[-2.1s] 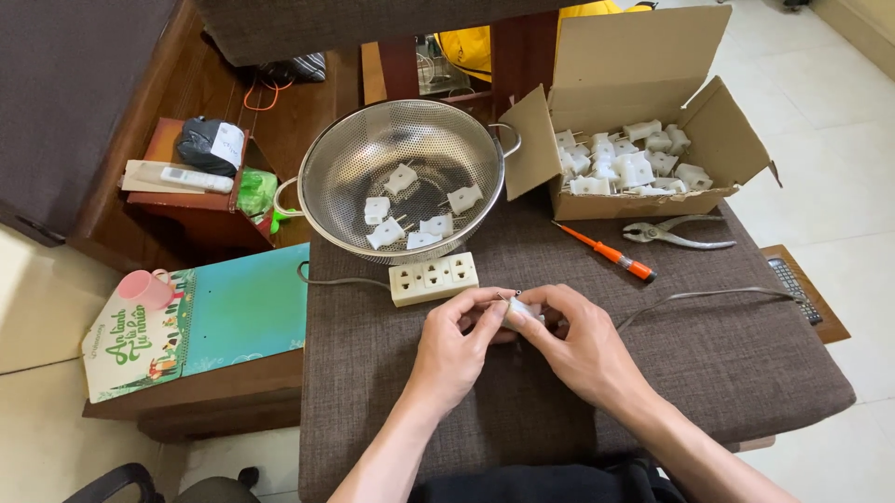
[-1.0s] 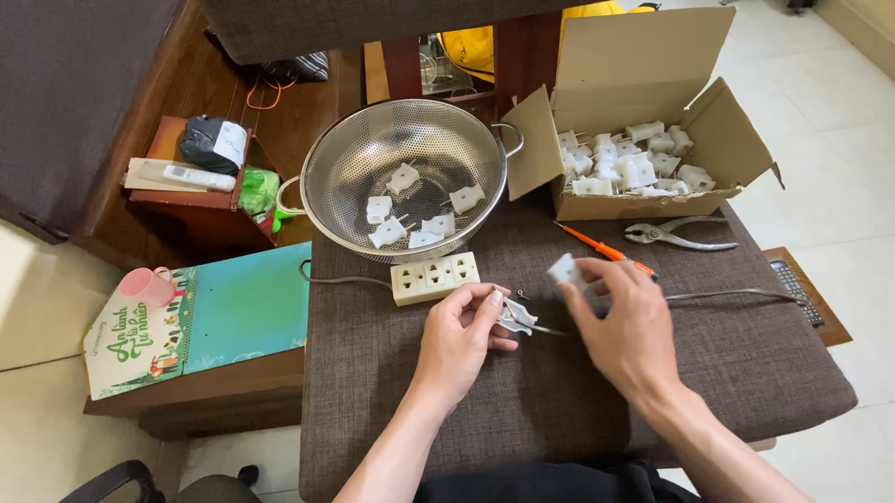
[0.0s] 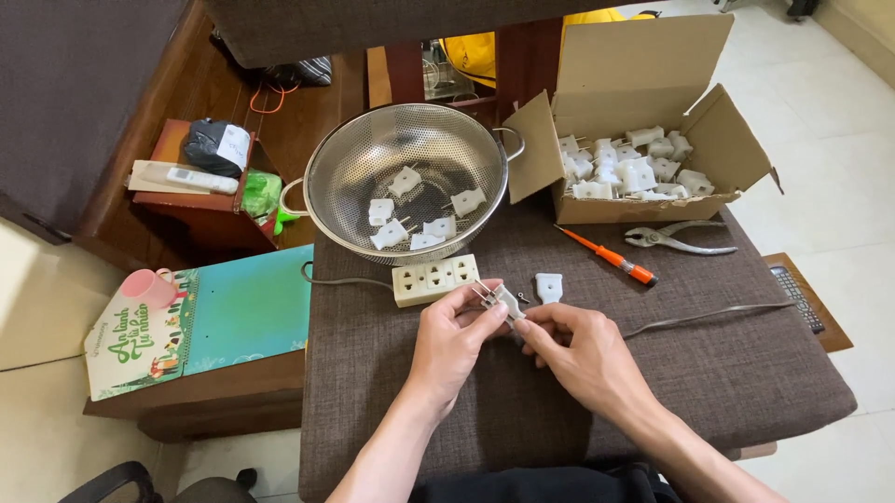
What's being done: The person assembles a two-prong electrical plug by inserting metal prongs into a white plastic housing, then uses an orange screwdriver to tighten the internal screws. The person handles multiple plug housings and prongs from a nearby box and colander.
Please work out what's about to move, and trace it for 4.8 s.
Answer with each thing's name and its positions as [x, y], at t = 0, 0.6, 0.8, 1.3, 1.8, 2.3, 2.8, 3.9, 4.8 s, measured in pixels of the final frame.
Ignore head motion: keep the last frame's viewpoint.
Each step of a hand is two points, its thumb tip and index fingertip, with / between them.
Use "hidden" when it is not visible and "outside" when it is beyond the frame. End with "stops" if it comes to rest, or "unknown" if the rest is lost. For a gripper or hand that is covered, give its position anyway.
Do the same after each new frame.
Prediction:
white plug base with prongs and cord: [506, 305] [519, 261] [517, 242] [523, 238] [530, 235] [522, 244] [512, 257] [529, 283] [526, 303]
left hand: [505, 305]/[504, 284] [525, 264]/[525, 248] [517, 239]/[520, 222] [531, 235]/[533, 233] [539, 248]/[541, 216] [532, 257]/[544, 244] [526, 264]/[533, 249] [541, 286]/[551, 283] [539, 312]/[545, 306]
right hand: [518, 326]/[516, 335] [528, 296]/[506, 324] [527, 278]/[498, 308] [531, 271]/[524, 320] [545, 261]/[525, 312] [535, 271]/[507, 315] [547, 267]/[550, 266] [550, 271]/[545, 274] [539, 295]/[539, 302]

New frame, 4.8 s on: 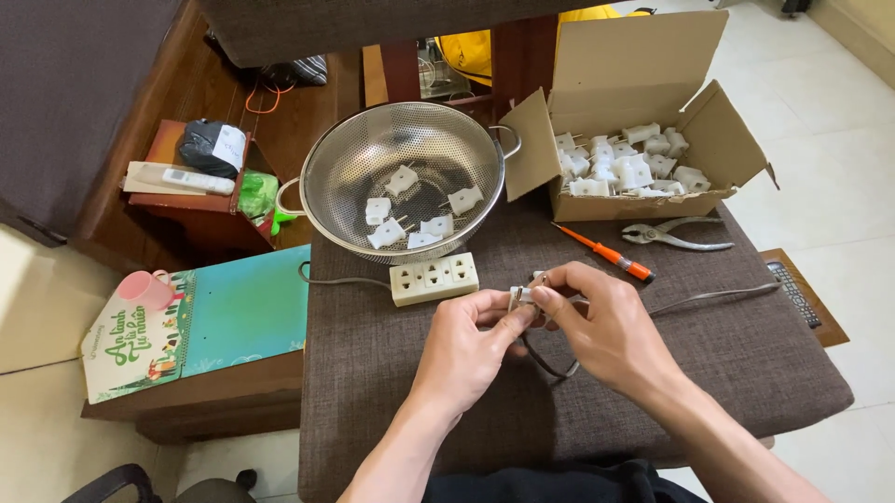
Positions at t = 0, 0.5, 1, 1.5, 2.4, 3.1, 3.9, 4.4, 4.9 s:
white plug base with prongs and cord: [523, 300] [522, 299] [523, 307] [521, 322] [518, 325] [519, 338] stops
left hand: [536, 309]/[542, 303] [524, 304]/[517, 277] [516, 292]/[520, 282] [512, 298]/[514, 292] [507, 302]/[513, 294] [514, 308]/[510, 317] [520, 313]/[509, 320] [513, 311]/[509, 313] [511, 310]/[512, 317]
right hand: [536, 291]/[535, 298] [537, 289]/[533, 297] [541, 293]/[535, 297] [529, 303]/[527, 305] [526, 305]/[521, 307] [523, 316]/[514, 316] [523, 325]/[510, 325] [519, 330]/[510, 316] [516, 332]/[512, 315]

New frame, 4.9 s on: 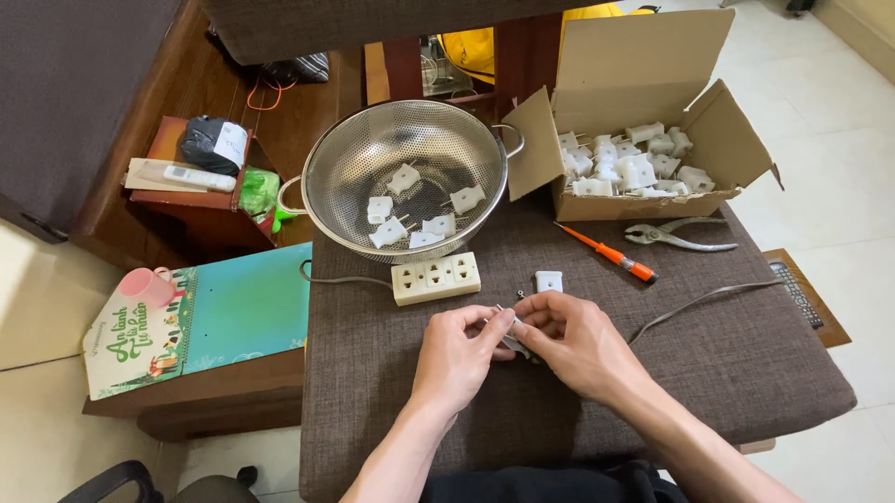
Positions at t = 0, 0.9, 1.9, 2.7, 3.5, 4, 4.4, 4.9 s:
white plug base with prongs and cord: [515, 340] [508, 328] [508, 327] [505, 326] [502, 321] stops
white plug cover half: [548, 282] [548, 282] [581, 286] [579, 288] [571, 283] [501, 310] stops
left hand: [513, 310]/[514, 317] [506, 306]/[507, 311] [503, 303]/[501, 310] [498, 301]/[498, 309] [493, 298]/[496, 306] [496, 291]/[498, 307] stops
right hand: [518, 332]/[514, 314] [525, 321]/[526, 302] [566, 285]/[583, 268] [565, 285]/[567, 269] [570, 295]/[570, 266] [506, 329]/[502, 309] stops

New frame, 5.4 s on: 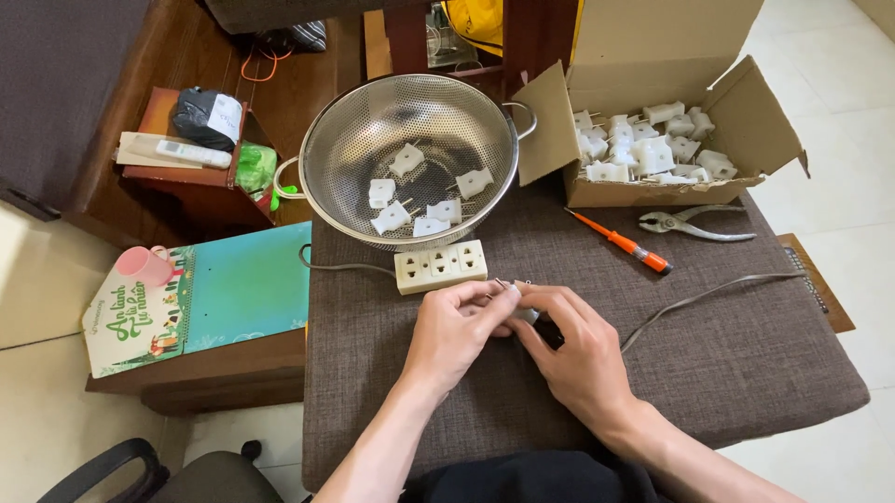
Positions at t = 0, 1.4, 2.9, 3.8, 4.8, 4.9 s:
white plug base with prongs and cord: [517, 314] [518, 306] [525, 302] [497, 296] [498, 288] [499, 287]
white plug cover half: [524, 313] [523, 302] [527, 298] [494, 290] [498, 282] [499, 283]
left hand: [520, 296]/[520, 294] [510, 283]/[521, 292] [539, 314]/[529, 290] [512, 298]/[513, 290] [511, 288]/[509, 294] [515, 288]/[513, 296]
right hand: [515, 319]/[516, 303] [516, 304]/[508, 297] [533, 315]/[522, 325] [549, 300]/[549, 274] [528, 290]/[538, 289] [532, 292]/[540, 291]

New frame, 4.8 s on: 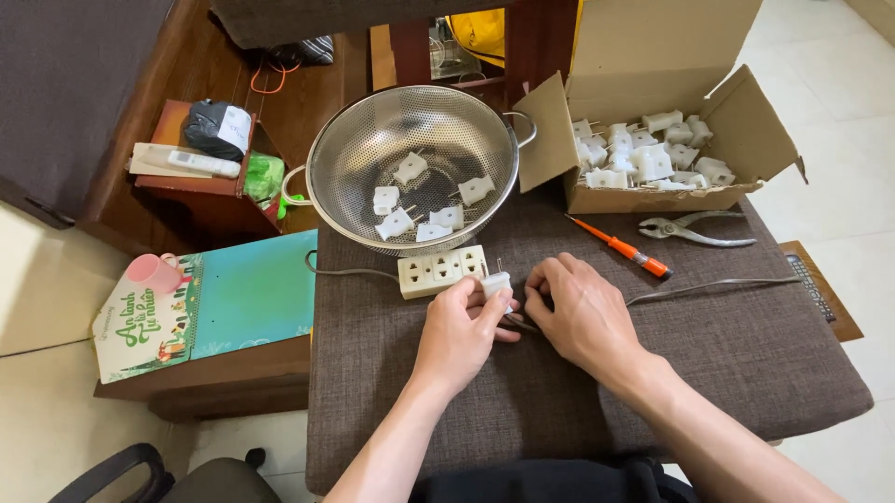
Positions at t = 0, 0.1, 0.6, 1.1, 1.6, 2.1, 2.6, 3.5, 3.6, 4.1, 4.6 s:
left hand: [509, 289]/[508, 296] [513, 290]/[512, 298] [523, 301]/[518, 310] [525, 303]/[523, 310] [515, 308]/[526, 307] [516, 306]/[526, 307] [514, 307]/[526, 307] [517, 300]/[521, 301] [517, 302]/[522, 301] [517, 301]/[520, 298] [517, 300]/[517, 288]
right hand: [527, 292]/[537, 292] [530, 295]/[539, 293] [545, 293]/[547, 287] [529, 304]/[530, 298] [525, 309]/[524, 301] [526, 305]/[521, 300] [527, 304]/[522, 300] [532, 298]/[527, 294] [531, 299]/[528, 294] [534, 297]/[528, 290] [555, 281]/[537, 274]

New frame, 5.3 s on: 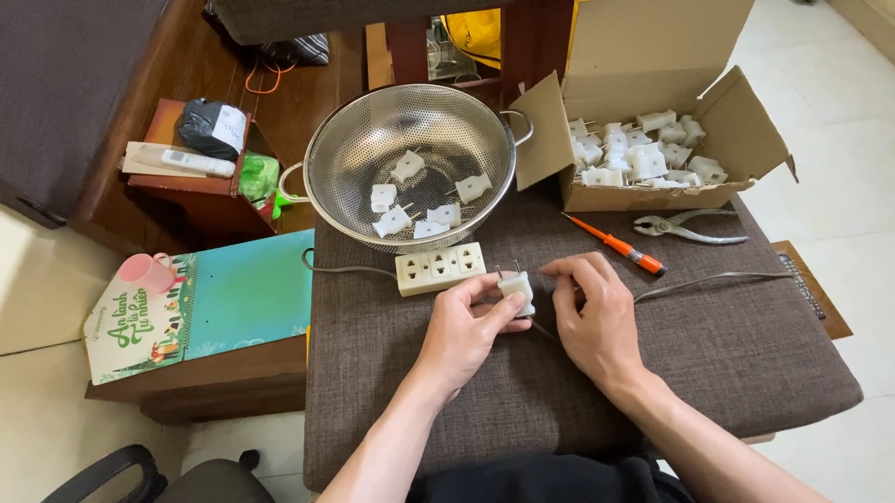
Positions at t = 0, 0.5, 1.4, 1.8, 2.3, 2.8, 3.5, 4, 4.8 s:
white plug base with prongs and cord: [516, 292] [516, 292] [523, 300] [524, 300] [524, 302] [523, 298] [554, 265] [558, 259] [512, 253]
white plug cover half: [513, 289] [513, 290] [520, 297] [522, 297] [521, 299] [521, 295] [555, 261] [559, 255] [512, 250]
left hand: [525, 298]/[518, 276] [521, 299]/[517, 273] [529, 306]/[525, 277] [529, 307]/[527, 276] [533, 307]/[531, 277] [530, 305]/[526, 274] [550, 266]/[541, 234] [565, 298]/[559, 256] [520, 264]/[516, 251]
right hand: [565, 276]/[546, 271] [550, 277]/[544, 267] [529, 289]/[525, 294] [530, 293]/[526, 298] [530, 292]/[526, 294] [538, 283]/[529, 296] [555, 267]/[548, 278] [561, 262]/[553, 270] [534, 287]/[527, 255]

